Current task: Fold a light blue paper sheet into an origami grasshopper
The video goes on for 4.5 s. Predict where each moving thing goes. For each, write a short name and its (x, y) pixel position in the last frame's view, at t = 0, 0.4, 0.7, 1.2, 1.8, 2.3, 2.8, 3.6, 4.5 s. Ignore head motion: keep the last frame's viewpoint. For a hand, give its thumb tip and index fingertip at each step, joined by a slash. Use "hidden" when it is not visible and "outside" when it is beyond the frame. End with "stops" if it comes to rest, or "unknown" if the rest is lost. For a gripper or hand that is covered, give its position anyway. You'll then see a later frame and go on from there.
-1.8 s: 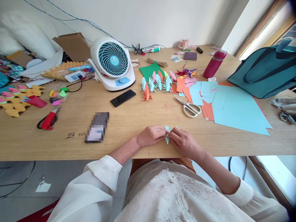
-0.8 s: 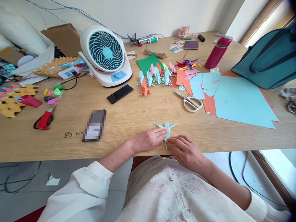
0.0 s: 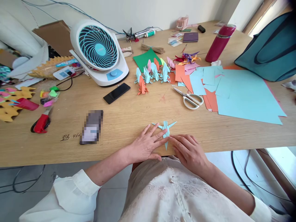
light blue origami grasshopper: (166, 131) (166, 131) (166, 131) (166, 131) (166, 134) (166, 137) (166, 134) (166, 139) (165, 138)
left hand: (163, 163)/(171, 140) (162, 165)/(171, 142) (160, 165)/(171, 143) (160, 167)/(171, 144) (161, 175)/(171, 150) (163, 151)/(169, 140) (174, 173)/(171, 138) (169, 178)/(172, 144) (172, 173)/(173, 145)
right hand: (175, 147)/(167, 139) (178, 146)/(167, 135) (178, 145)/(167, 137) (174, 145)/(164, 138) (173, 155)/(163, 143) (173, 157)/(164, 147) (171, 160)/(165, 148) (175, 135)/(176, 135) (181, 129)/(177, 131)

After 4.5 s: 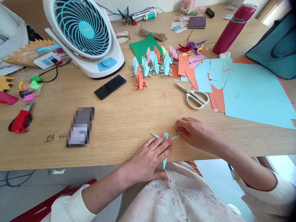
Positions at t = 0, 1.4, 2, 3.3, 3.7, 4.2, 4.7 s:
light blue origami grasshopper: (165, 141) (166, 142) (166, 142) (162, 155) (160, 161) (156, 178) (170, 151)
left hand: (171, 183)/(173, 150) (163, 174)/(170, 150) (165, 176)/(170, 150) (163, 183)/(168, 164) (158, 165)/(160, 165) (159, 176)/(163, 173) (183, 151)/(177, 148)
right hand: (183, 132)/(179, 134) (188, 142)/(181, 144) (198, 146)/(190, 145) (175, 162)/(170, 162) (173, 164)/(169, 164) (180, 179)/(173, 177) (195, 155)/(183, 156)

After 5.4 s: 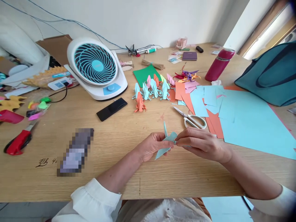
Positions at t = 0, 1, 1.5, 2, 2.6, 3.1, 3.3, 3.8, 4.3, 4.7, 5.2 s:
left hand: (177, 145)/(175, 145) (172, 144)/(169, 146) (169, 142)/(169, 145) (172, 141)/(170, 146) (175, 143)/(170, 146) (172, 143)/(169, 146) (169, 142)/(169, 145) (171, 144)/(172, 146) (170, 141)/(171, 142) stops
right hand: (183, 145)/(177, 146) (180, 145)/(174, 146) (179, 143)/(174, 146) (178, 142)/(176, 143) (180, 144)/(176, 146) (178, 144)/(174, 145) (176, 142)/(175, 144) (171, 140)/(176, 141) (171, 138)/(173, 141) (170, 137)/(172, 142) (171, 138)/(174, 139)

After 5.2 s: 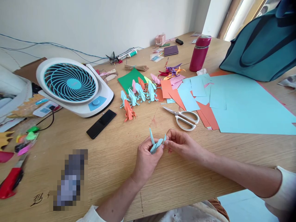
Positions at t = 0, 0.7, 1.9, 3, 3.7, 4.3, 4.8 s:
right hand: (162, 144)/(167, 144) (163, 142)/(169, 145) (172, 141)/(165, 143) (167, 143)/(166, 145) (167, 142)/(168, 145) (168, 143)/(167, 147) (169, 142)/(163, 145)

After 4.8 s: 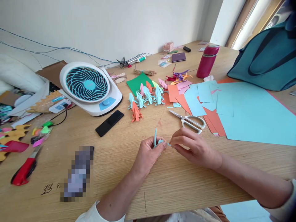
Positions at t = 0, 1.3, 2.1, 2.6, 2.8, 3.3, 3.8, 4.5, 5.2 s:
light blue origami grasshopper: (159, 142) (162, 147) (164, 147) (171, 146) (171, 145) (174, 137) (175, 134) stops
left hand: (166, 142)/(165, 148) (171, 145)/(170, 146) (173, 144)/(171, 149) (178, 140)/(177, 144) (177, 132)/(172, 135) (168, 128)/(170, 127) (176, 133)/(173, 131) (174, 133)/(168, 133) (175, 135)/(165, 136)
right hand: (176, 144)/(170, 146) (172, 141)/(175, 138) (175, 139)/(179, 140) (179, 132)/(181, 134) (181, 128)/(176, 128) (174, 135)/(174, 135) (176, 135)/(176, 133) (178, 134)/(178, 134) (177, 136)/(172, 139)

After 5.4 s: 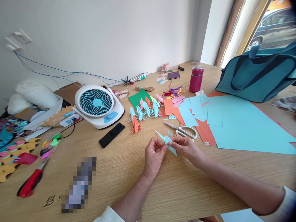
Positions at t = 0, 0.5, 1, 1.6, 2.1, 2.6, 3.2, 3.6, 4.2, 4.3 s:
light blue origami grasshopper: (168, 142) (167, 140) (168, 142) (167, 145) (166, 143) (166, 141) (167, 142) (169, 139) (171, 136) (171, 135)
left hand: (169, 144)/(162, 146) (169, 140)/(166, 138) (166, 136)/(167, 139) (171, 144)/(170, 145) (169, 142)/(169, 144) (171, 142)/(166, 143) (170, 141)/(167, 143) (167, 134)/(168, 135) (164, 131)/(165, 127) (168, 133)/(164, 129)
right hand: (166, 144)/(167, 147) (170, 142)/(168, 147) (171, 143)/(171, 149) (168, 146)/(173, 155) (167, 145)/(172, 153) (170, 144)/(176, 152) (169, 144)/(173, 152) (171, 140)/(173, 147) (172, 137)/(171, 143) (172, 136)/(172, 142)

